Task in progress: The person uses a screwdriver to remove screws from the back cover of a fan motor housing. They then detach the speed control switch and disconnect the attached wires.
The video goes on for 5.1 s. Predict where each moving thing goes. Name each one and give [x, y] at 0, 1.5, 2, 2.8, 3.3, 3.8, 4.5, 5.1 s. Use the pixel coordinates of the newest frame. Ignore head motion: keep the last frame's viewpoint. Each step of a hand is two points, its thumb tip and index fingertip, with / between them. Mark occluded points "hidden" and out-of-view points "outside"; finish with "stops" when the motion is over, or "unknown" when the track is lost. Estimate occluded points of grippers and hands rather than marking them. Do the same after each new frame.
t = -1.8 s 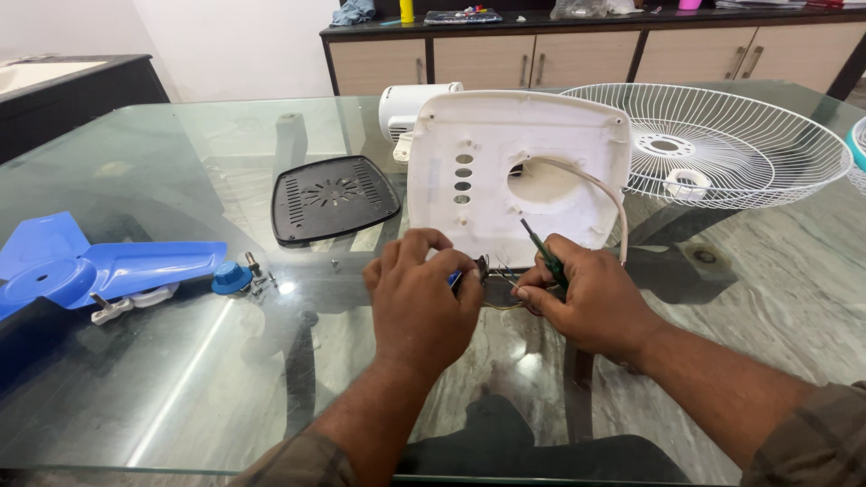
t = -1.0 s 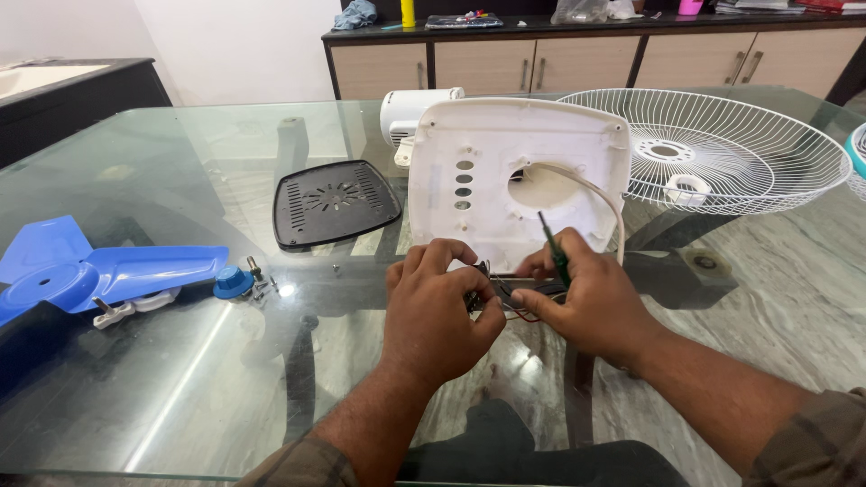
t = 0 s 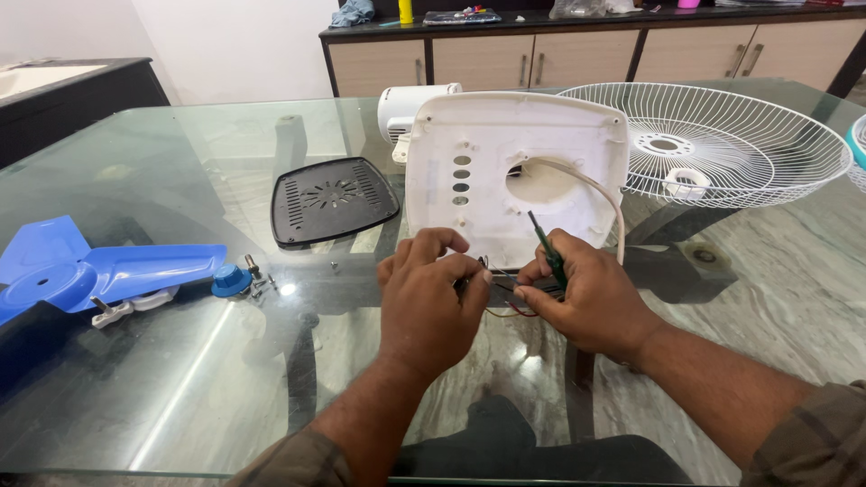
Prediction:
green-handled screwdriver: [551, 252] [553, 247] [558, 238] [549, 253] [549, 251] [553, 237] [533, 278] [535, 274]
left hand: [486, 280]/[479, 280] [478, 276]/[472, 277] [511, 316]/[490, 303] [506, 313]/[505, 302] [500, 299]/[494, 293] [478, 295]/[461, 260] [469, 284]/[462, 260] [491, 295]/[491, 287]
right hand: [522, 293]/[538, 277] [522, 285]/[547, 274] [533, 283]/[553, 258] [524, 308]/[537, 281] [531, 308]/[540, 280] [540, 279]/[556, 259] [503, 328]/[514, 278] [515, 309]/[535, 294]

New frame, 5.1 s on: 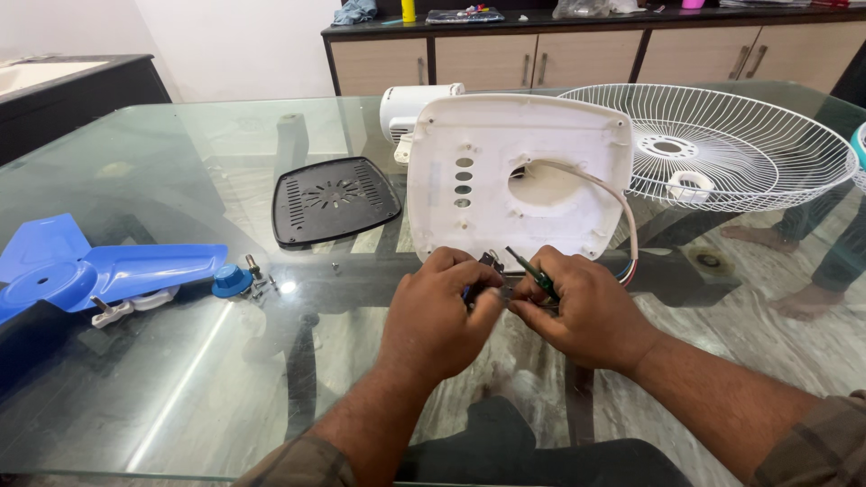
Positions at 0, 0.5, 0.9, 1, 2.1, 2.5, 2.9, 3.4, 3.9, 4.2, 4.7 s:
green-handled screwdriver: [537, 276] [536, 277] [546, 267] [545, 272] [546, 274] [546, 272] [544, 263] [546, 255] [555, 249] [590, 231] [654, 223]
speed switch with blue buttons: [483, 272] [484, 273] [470, 270] [473, 274] [476, 279] [474, 280] [465, 281] [442, 298] [344, 281] [353, 277] [352, 273]
white-sleeved bundle of colored wires: [633, 227] [634, 227] [634, 224] [634, 225] [627, 225] [628, 226] [636, 228] [626, 223] [629, 219] [640, 219] [675, 198]
left hand: [493, 297]/[493, 289] [497, 318]/[506, 295] [492, 313]/[488, 303] [496, 319]/[491, 300] [501, 302]/[489, 294] [493, 298]/[487, 298] [481, 286]/[466, 273] [441, 326]/[435, 279] [354, 296]/[336, 260] [361, 292]/[339, 268] [357, 293]/[336, 270]
right hand: [517, 311]/[537, 297] [520, 313]/[536, 295] [526, 304]/[544, 289] [524, 306]/[545, 291] [521, 308]/[540, 293] [521, 311]/[542, 295] [527, 303]/[546, 283] [515, 301]/[544, 276] [542, 295]/[549, 262] [568, 262]/[578, 245] [630, 261]/[653, 252]

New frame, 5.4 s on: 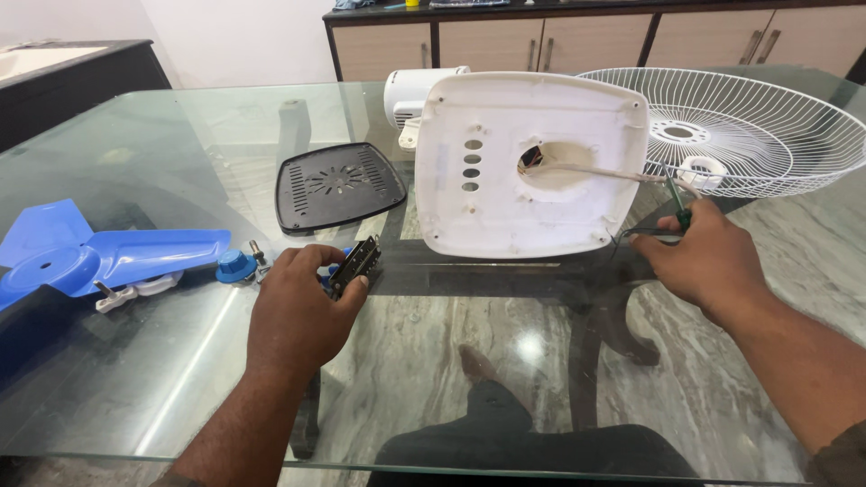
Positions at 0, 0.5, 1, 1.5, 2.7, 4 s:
green-handled screwdriver: [681, 211] [659, 219] [655, 220] [657, 221] [651, 220] [576, 242]
speed switch with blue buttons: [353, 265] [353, 264] [352, 263] [354, 263] [356, 268] [356, 283]
white-sleeved bundle of colored wires: [683, 187] [681, 186] [682, 188] [685, 187] [680, 188] [645, 182]
left hand: [361, 283]/[339, 261] [357, 283]/[337, 261] [357, 282]/[336, 264] [355, 279]/[342, 262] [357, 286]/[349, 279] [374, 307]/[353, 265]
right hand: [633, 243]/[674, 227] [623, 257]/[661, 240] [622, 256]/[660, 240] [622, 255]/[663, 233] [621, 259]/[663, 242] [547, 264]/[589, 272]

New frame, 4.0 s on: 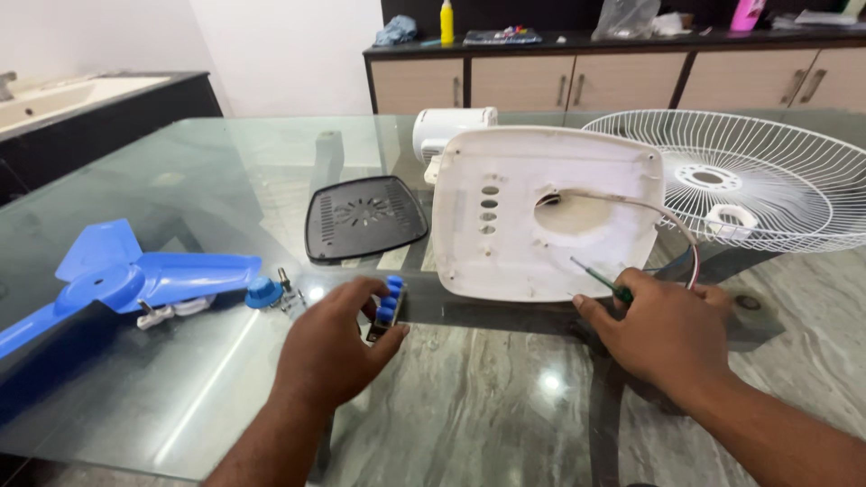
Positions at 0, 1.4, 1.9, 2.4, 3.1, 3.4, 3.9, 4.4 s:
green-handled screwdriver: [612, 285] [591, 316] [528, 330] [520, 349] [519, 345] [521, 338] [514, 345] [515, 343]
speed switch with blue buttons: [388, 307] [419, 322] [425, 320] [443, 334] [455, 338] [452, 335] [378, 288] [380, 295]
white-sleeved bundle of colored wires: [687, 234] [710, 259] stops
left hand: [403, 332]/[387, 289] [387, 326]/[404, 306] [399, 339]/[409, 278] [410, 336]/[420, 330] [404, 384]/[427, 315] [437, 363]/[431, 340] [364, 296]/[356, 305] [377, 316]/[352, 299]
right hand: [579, 305]/[624, 317] [576, 326]/[598, 318] [505, 346]/[538, 327] [486, 360]/[502, 300] [484, 353]/[497, 304] [482, 355]/[495, 312] [484, 355]/[509, 345] [486, 356]/[511, 347]

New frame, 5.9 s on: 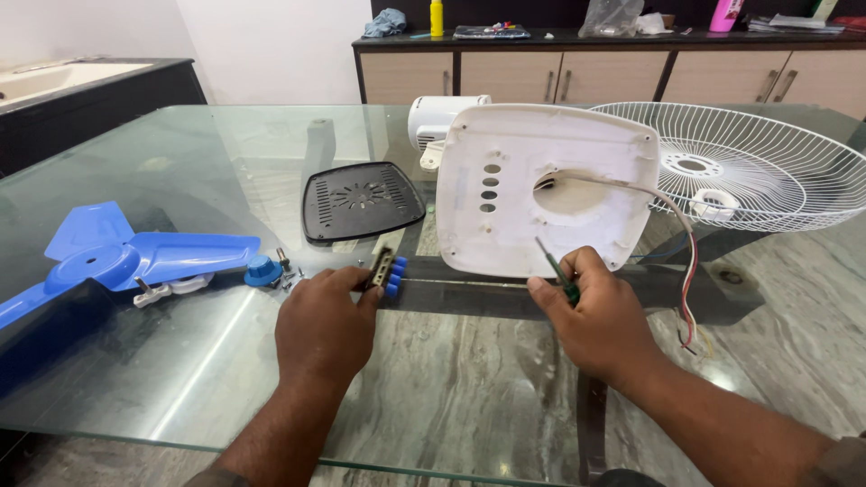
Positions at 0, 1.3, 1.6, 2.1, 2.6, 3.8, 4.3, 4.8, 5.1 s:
green-handled screwdriver: [563, 279] [520, 293] [519, 295] [522, 295] [524, 297] [527, 328] stops
speed switch with blue buttons: [386, 273] [328, 265] [329, 269] [326, 273] [329, 273] [374, 286] [399, 281] [383, 285] [383, 285]
white-sleeved bundle of colored wires: [689, 229] [689, 229] [689, 229] [689, 229] [689, 229] [689, 229] [669, 225] [627, 246] [632, 242]
left hand: [378, 289]/[367, 279] [312, 268]/[302, 273] [313, 276]/[304, 290] [317, 284]/[301, 290] [326, 286]/[295, 273] [341, 286]/[335, 278] [365, 282]/[349, 260] [455, 258]/[467, 258] [496, 284]/[478, 276]
right hand: [538, 284]/[564, 289] [524, 307]/[531, 288] [521, 307]/[530, 291] [522, 307]/[534, 291] [524, 310]/[534, 292] [665, 259]/[730, 228] [638, 271]/[647, 282] [570, 278]/[573, 287] [577, 271]/[575, 276]

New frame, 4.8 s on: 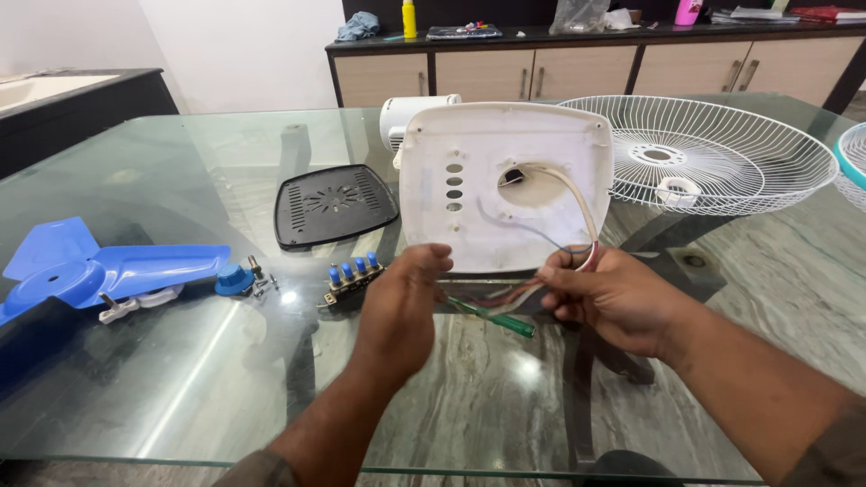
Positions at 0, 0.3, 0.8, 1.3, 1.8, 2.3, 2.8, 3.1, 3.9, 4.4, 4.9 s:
left hand: [431, 253]/[445, 253] [474, 277]/[457, 270] [465, 283]/[466, 291] [472, 290]/[471, 286] [467, 294]/[469, 280] [446, 275]/[460, 253] [442, 269]/[448, 270] [438, 263]/[444, 274] [488, 299]/[480, 304] [468, 287]/[471, 292] [471, 287]/[471, 292]
right hand: [548, 268]/[550, 277] [554, 260]/[553, 266] [538, 266]/[540, 271] [540, 268]/[540, 267] [559, 253]/[548, 258] [558, 256]/[548, 263] [557, 258]/[549, 267] [560, 257]/[553, 264] [513, 308]/[523, 279] [519, 290]/[516, 282] [508, 303]/[504, 289]

